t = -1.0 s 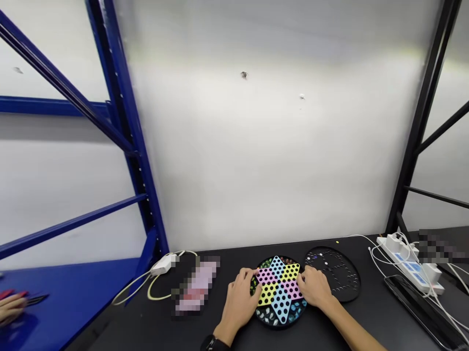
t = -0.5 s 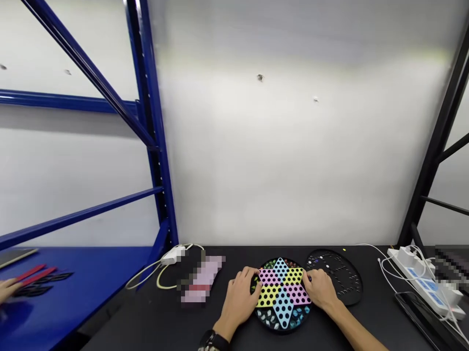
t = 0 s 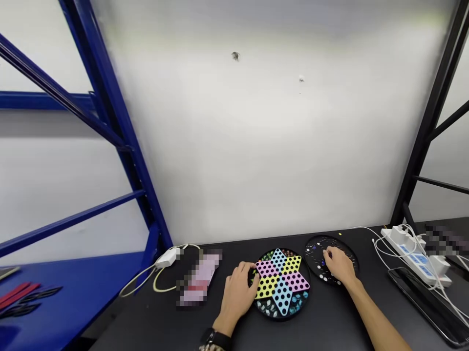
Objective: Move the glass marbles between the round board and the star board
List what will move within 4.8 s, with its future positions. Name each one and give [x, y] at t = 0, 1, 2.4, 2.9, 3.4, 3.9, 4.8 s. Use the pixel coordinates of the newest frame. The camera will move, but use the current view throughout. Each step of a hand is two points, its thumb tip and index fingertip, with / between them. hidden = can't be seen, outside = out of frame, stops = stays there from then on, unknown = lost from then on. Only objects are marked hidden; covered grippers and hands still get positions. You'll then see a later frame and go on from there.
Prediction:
handful of yellow marbles: hidden hidden hidden hidden [292, 276] [302, 265] hidden
left hand: [255, 277]/[257, 272] [257, 281]/[261, 283] [258, 263]/[255, 282] [294, 264]/[296, 263] [289, 271]/[295, 260] [257, 282]/[257, 279] [269, 272]/[270, 260]
right hand: [326, 251]/[329, 261] [295, 270]/[296, 268] [299, 264]/[298, 263] [289, 250]/[284, 262] [289, 247]/[285, 261] [297, 242]/[298, 256] [320, 251]/[322, 257]

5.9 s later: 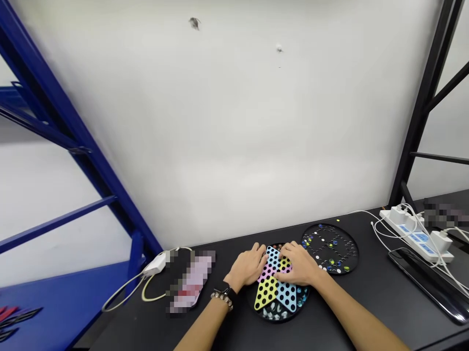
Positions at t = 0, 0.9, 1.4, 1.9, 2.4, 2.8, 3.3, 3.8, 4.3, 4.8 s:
handful of green marbles: hidden hidden [256, 259] [257, 261] [255, 260] [286, 239] [310, 241] hidden hidden hidden
left hand: [266, 254]/[266, 252] [263, 256]/[257, 270] [260, 256]/[255, 270] [258, 257]/[254, 268] [257, 256]/[253, 269] [289, 234]/[287, 247] [311, 243]/[308, 234] [285, 258]/[282, 246] [269, 254]/[263, 253] [263, 253]/[261, 263]
right hand: [277, 276]/[280, 262] [278, 274]/[281, 264] [278, 274]/[282, 264] [280, 271]/[281, 261] [280, 271]/[281, 259] [298, 228]/[287, 247] [309, 223]/[307, 233] [313, 237]/[314, 238] [277, 271]/[281, 261] [280, 269]/[283, 260]

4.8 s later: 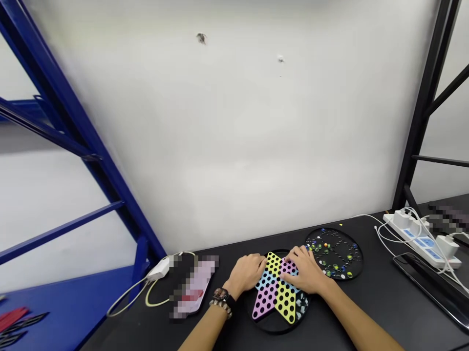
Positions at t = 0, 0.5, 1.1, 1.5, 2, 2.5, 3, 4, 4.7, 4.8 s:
star-shaped checkers board on black base: [277, 287] [277, 288] [277, 288] [274, 285] [260, 280] stops
handful of light blue marbles: [307, 304] [307, 304] [307, 304] [307, 304] hidden hidden hidden hidden [314, 254] [313, 253]
left hand: [266, 258]/[263, 268] [256, 248]/[253, 267] [303, 252]/[303, 246] [291, 269]/[289, 254] [293, 260]/[287, 257] [294, 260]/[295, 264] [297, 257]/[291, 270] [309, 249]/[308, 250] [293, 272]/[292, 276] [294, 275]/[291, 279]
right hand: [283, 274]/[285, 265] [284, 260]/[288, 262] [306, 232]/[309, 245] [316, 240]/[318, 247] [299, 250]/[301, 253] [297, 253]/[300, 256] [297, 253]/[299, 258] [301, 241]/[300, 252] [309, 235]/[306, 244] [309, 234]/[305, 245]

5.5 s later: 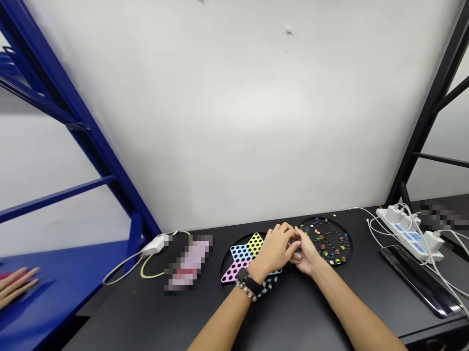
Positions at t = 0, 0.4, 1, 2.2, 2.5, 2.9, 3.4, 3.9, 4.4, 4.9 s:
handful of white marbles: [270, 283] [270, 283] hidden hidden hidden hidden [286, 234] [304, 237] [302, 241] [298, 245]
left hand: [298, 240]/[298, 238] [269, 294]/[278, 258] [276, 252]/[265, 245] [283, 255]/[281, 254] [279, 259]/[280, 264] [284, 253]/[279, 264] [290, 225]/[287, 239] [281, 251]/[281, 250] [282, 269]/[281, 270] [281, 258]/[280, 263]
right hand: [294, 224]/[292, 239] [312, 229]/[314, 234] [297, 233]/[300, 234] [275, 261]/[278, 236] [275, 258]/[278, 239] [279, 248]/[279, 244] [293, 224]/[286, 241] [299, 224]/[302, 234] [296, 225]/[298, 236] [292, 226]/[292, 240]

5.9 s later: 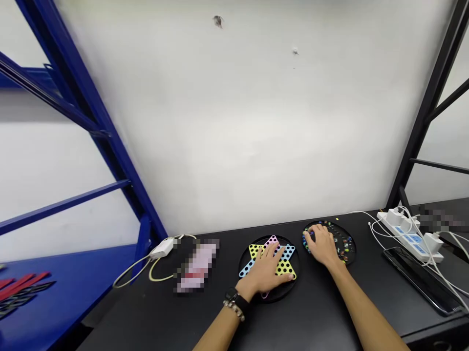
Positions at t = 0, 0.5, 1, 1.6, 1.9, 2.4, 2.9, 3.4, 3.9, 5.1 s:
left hand: [293, 278]/[287, 248] [264, 280]/[261, 283] [268, 292]/[260, 305] [265, 291]/[256, 304] stops
right hand: [306, 233]/[308, 236] [288, 292]/[285, 276] [299, 289]/[293, 278] [325, 251]/[316, 247] [323, 245]/[320, 243] [314, 239]/[318, 244] [314, 245]/[317, 249] [321, 258]/[322, 250] [335, 223]/[334, 228] [307, 232]/[308, 237]

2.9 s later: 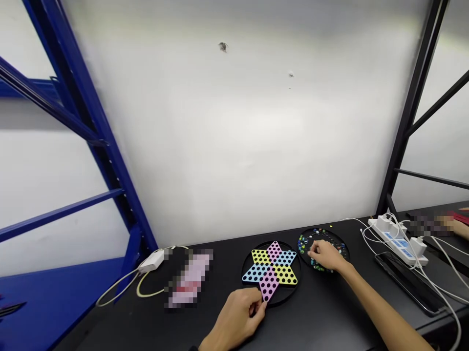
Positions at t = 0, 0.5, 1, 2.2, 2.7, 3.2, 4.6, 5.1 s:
small bunch of blue marbles: hidden hidden [337, 240] hidden hidden hidden hidden [324, 237]
right hand: [310, 253]/[313, 256] [317, 266]/[318, 257] [330, 229]/[328, 235] [302, 239]/[304, 245] [300, 248]/[301, 249] [304, 254]/[304, 254] [307, 226]/[308, 235] [326, 219]/[320, 229]

